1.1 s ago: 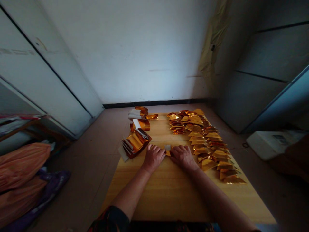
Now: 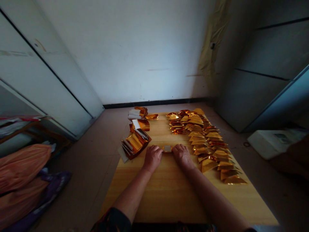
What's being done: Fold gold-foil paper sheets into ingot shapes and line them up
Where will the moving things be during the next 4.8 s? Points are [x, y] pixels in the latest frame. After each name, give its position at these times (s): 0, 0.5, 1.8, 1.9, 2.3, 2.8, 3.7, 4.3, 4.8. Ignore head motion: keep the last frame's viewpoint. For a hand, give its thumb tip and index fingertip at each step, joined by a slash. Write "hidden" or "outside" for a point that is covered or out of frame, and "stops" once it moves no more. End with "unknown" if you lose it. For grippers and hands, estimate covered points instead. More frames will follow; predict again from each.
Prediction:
right hand: [173, 152]/[172, 153] [174, 148]/[173, 149] [172, 146]/[173, 146] [172, 147]/[173, 146] [171, 148]/[170, 149] [170, 149]/[171, 149] [176, 149]/[171, 149] [174, 148]/[171, 149] [166, 150]/[171, 147]

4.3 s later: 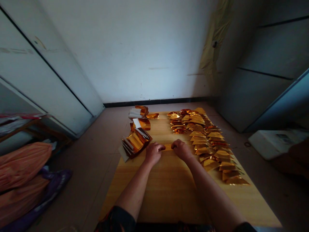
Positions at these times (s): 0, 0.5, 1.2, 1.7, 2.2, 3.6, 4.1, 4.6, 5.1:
folded gold-foil ingot: [168, 147] [167, 147] [168, 148] [168, 148] [167, 149] [166, 149] [166, 149] [167, 148] [207, 128]
right hand: [175, 148]/[172, 148] [167, 149]/[172, 147] [175, 149]/[173, 148] [174, 148]/[173, 149] [173, 147]/[171, 148] [172, 147]/[170, 149] [173, 148]/[171, 148] [175, 148]/[174, 149] [205, 127]/[203, 129]

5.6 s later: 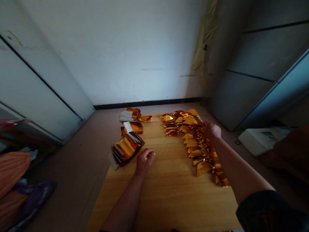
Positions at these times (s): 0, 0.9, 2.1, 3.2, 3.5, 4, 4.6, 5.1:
folded gold-foil ingot: [204, 127] hidden hidden hidden hidden hidden [201, 125] [187, 131]
flat gold-foil sheet: hidden hidden [130, 141] [152, 142] [154, 147] [155, 149] stops
left hand: [154, 153]/[155, 153] [151, 152]/[153, 151] [136, 145]/[136, 147] [153, 153]/[156, 149] [153, 157]/[156, 158] [156, 157]/[156, 159] [156, 158]/[154, 161] [156, 157]/[157, 151]
right hand: [203, 125]/[204, 126] [165, 148]/[161, 148] [162, 150]/[160, 150] [162, 151]/[160, 151] [165, 149]/[163, 148] [183, 139]/[178, 135] [200, 128]/[199, 121] [189, 134]/[186, 131]

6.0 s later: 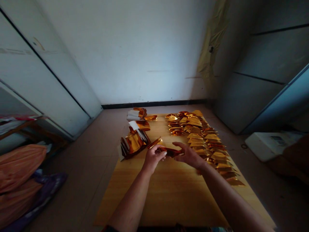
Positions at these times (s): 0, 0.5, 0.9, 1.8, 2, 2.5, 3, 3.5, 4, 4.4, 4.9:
folded gold-foil ingot: [170, 152] [168, 154] [171, 157] [169, 159] [169, 159] [165, 158] [163, 158] [165, 155] [168, 155] stops
left hand: [167, 152]/[165, 149] [168, 155]/[167, 153] [166, 154]/[167, 155] [163, 155]/[163, 158] [163, 156]/[163, 158] [162, 155]/[160, 158] [162, 153]/[161, 157] [159, 151]/[155, 155] [162, 153]/[160, 155] [161, 153]/[160, 156] [164, 154]/[161, 156]
right hand: [174, 158]/[171, 146] [170, 156]/[173, 158] [172, 156]/[175, 159] [169, 154]/[170, 157] [168, 155]/[170, 158] [168, 157]/[167, 157] [167, 159]/[162, 156] [177, 152]/[176, 148] [174, 157]/[173, 152] stops

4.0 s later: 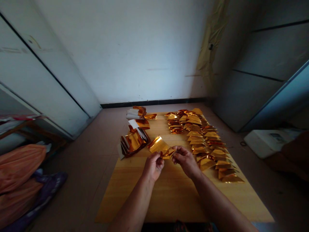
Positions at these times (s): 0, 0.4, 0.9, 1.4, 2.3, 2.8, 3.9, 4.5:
left hand: [162, 151]/[160, 153] [162, 151]/[160, 154] [164, 152]/[161, 154] [165, 152]/[162, 152] [163, 150]/[160, 149] [164, 150]/[162, 147] [163, 155]/[162, 146] [166, 157]/[165, 145]

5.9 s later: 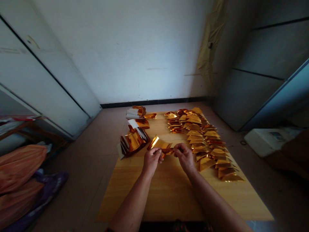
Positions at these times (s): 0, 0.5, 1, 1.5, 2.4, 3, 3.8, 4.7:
folded gold-foil ingot: [168, 151] [168, 151] [167, 148] [168, 149] [168, 148] [168, 147] [207, 128] [208, 126]
right hand: [174, 149]/[175, 150] [174, 149]/[175, 149] [174, 148]/[176, 147] [176, 148]/[176, 150] [175, 148]/[176, 147] [176, 146]/[177, 146] [208, 129]/[207, 128] [210, 125]/[209, 125]

